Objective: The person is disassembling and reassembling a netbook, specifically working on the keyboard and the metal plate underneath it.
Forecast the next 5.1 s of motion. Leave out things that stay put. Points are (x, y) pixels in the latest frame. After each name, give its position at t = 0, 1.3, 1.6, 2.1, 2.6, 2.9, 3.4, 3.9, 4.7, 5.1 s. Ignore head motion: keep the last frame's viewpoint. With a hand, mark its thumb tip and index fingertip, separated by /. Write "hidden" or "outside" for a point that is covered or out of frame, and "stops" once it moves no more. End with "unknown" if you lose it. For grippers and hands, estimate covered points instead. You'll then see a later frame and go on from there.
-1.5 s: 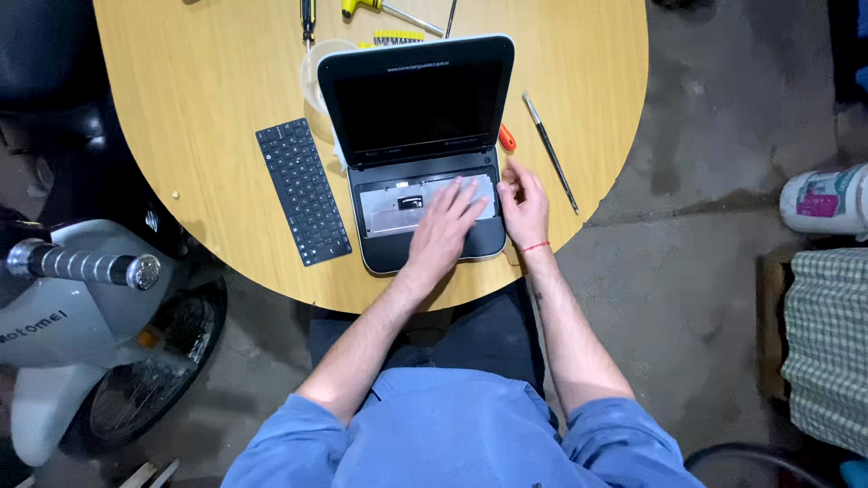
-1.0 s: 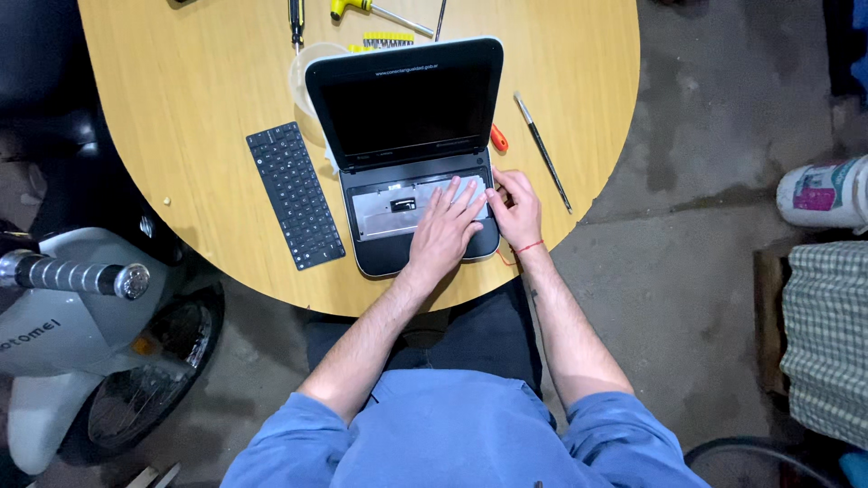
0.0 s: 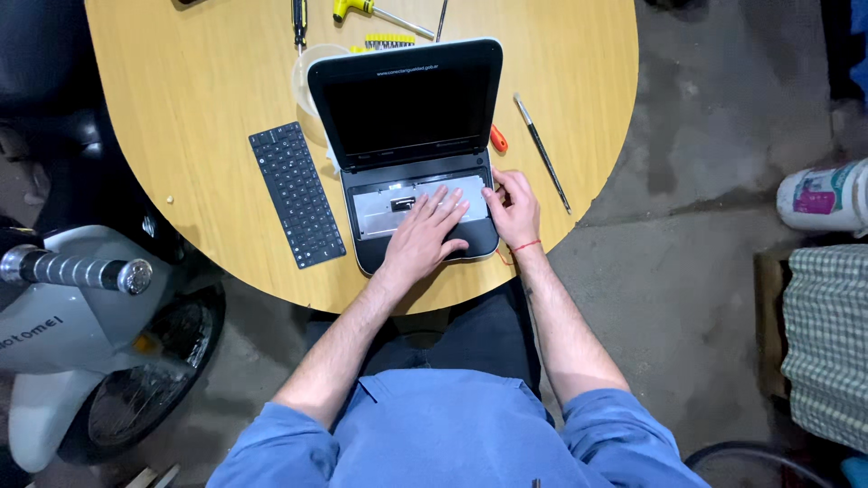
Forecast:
left hand: (472, 248)/(470, 202) (394, 221)/(390, 198) (423, 221)/(423, 197) (427, 220)/(430, 195) (475, 242)/(476, 201) (473, 246)/(474, 202) (486, 245)/(486, 197) (484, 224)/(486, 189) (462, 252)/(463, 207) (465, 257)/(463, 208)

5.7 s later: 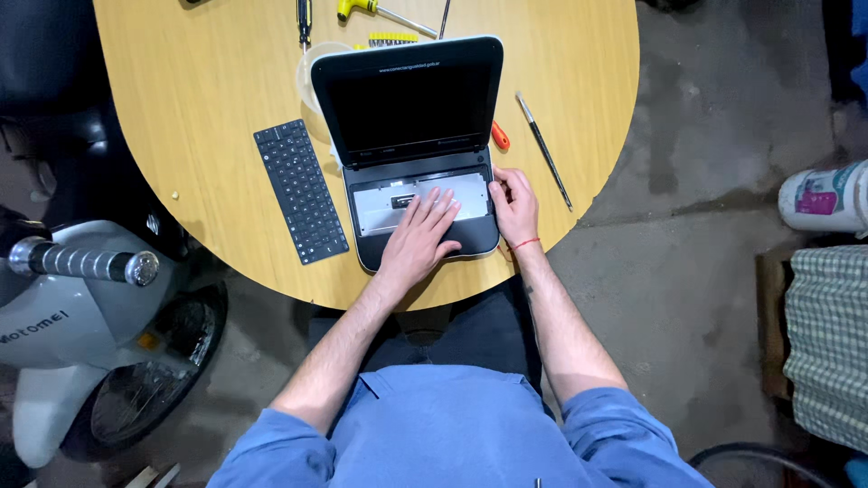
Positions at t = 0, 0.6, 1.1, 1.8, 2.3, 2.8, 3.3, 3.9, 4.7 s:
silver metal keyboard plate: (420, 205) (419, 202) (420, 204) (400, 207) (408, 202) (410, 204) (413, 202) (411, 202) (410, 213)
left hand: (465, 248)/(460, 203) (399, 213)/(368, 179) (388, 210)/(372, 193) (356, 203)/(350, 196) (361, 196)/(357, 189) (372, 197)/(364, 192) (370, 197)/(352, 188) (372, 196)/(356, 195) (372, 204)/(359, 204)
right hand: (492, 181)/(491, 171) (489, 181)/(491, 165) (496, 181)/(489, 166) (480, 195)/(474, 193) (486, 203)/(488, 181) (467, 206)/(458, 196) (448, 205)/(452, 194) (440, 207)/(445, 191) (435, 211)/(446, 200)

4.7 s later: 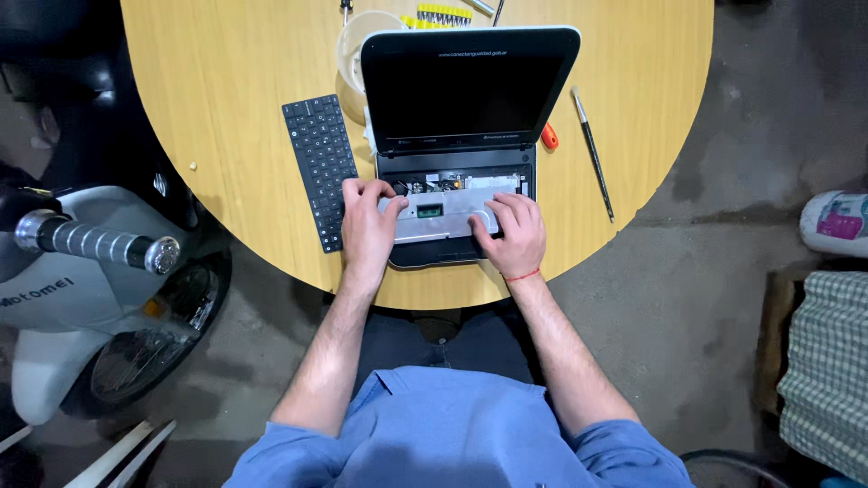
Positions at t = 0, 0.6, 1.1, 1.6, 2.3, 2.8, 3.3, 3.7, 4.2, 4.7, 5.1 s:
silver metal keyboard plate: (446, 214) (448, 212) (445, 209) (450, 204) (453, 199) stops
left hand: (408, 201)/(393, 200) (410, 194)/(395, 191) (405, 194)/(391, 193) (408, 190)/(393, 189) (412, 188)/(397, 185) (414, 189)/(401, 187) (416, 186)/(403, 185) (417, 187)/(403, 185) (415, 188)/(403, 188) (453, 213)/(454, 189) (457, 218)/(457, 190)
right hand: (473, 214)/(486, 204) (483, 210)/(491, 198) (480, 210)/(487, 197) (481, 208)/(488, 194) (482, 204)/(489, 188) (488, 202)/(494, 189) (489, 204)/(495, 189) (488, 203)/(495, 189) (489, 203)/(494, 190) (490, 202)/(496, 186) (497, 201)/(501, 186)

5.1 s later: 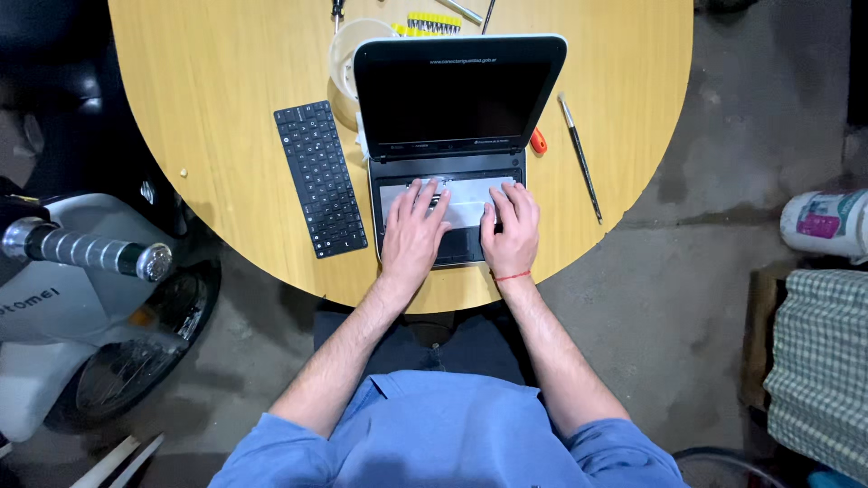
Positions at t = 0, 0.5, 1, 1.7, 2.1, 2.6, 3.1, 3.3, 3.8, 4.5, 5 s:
left hand: (450, 222)/(449, 194) (449, 224)/(448, 196) (455, 224)/(449, 196) (452, 226)/(444, 194) (424, 226)/(394, 198) (412, 232)/(383, 206) (391, 207)/(370, 190) (393, 206)/(371, 191) (402, 206)/(382, 190) stops
right hand: (489, 204)/(492, 190) (488, 206)/(490, 192) (487, 207)/(491, 192) (488, 208)/(497, 185) (482, 207)/(495, 180) (478, 209)/(495, 186) (471, 213)/(485, 196) (470, 215)/(482, 201) (477, 211)/(489, 205) (480, 210)/(489, 200) (485, 210)/(494, 198)

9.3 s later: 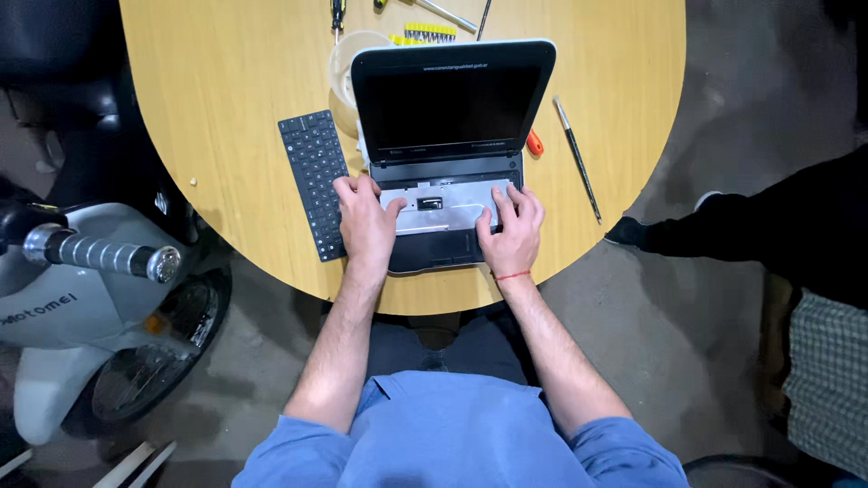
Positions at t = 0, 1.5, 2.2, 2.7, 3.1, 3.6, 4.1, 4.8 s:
silver metal keyboard plate: (446, 206) (446, 207) (445, 207) (438, 208) (437, 208) (439, 209) (438, 211) (416, 159)
left hand: (404, 203)/(377, 197) (446, 220)/(437, 190) (424, 192)/(418, 185) (384, 204)/(378, 209) (383, 206)/(373, 212) (380, 211)/(376, 205) (379, 217)/(371, 212) (348, 198)/(341, 182)
right hand: (488, 212)/(493, 192) (488, 210)/(495, 190) (490, 209)/(495, 188) (483, 213)/(498, 186) (478, 214)/(489, 190) (484, 213)/(492, 189) (486, 213)/(488, 195) (511, 197)/(517, 175)

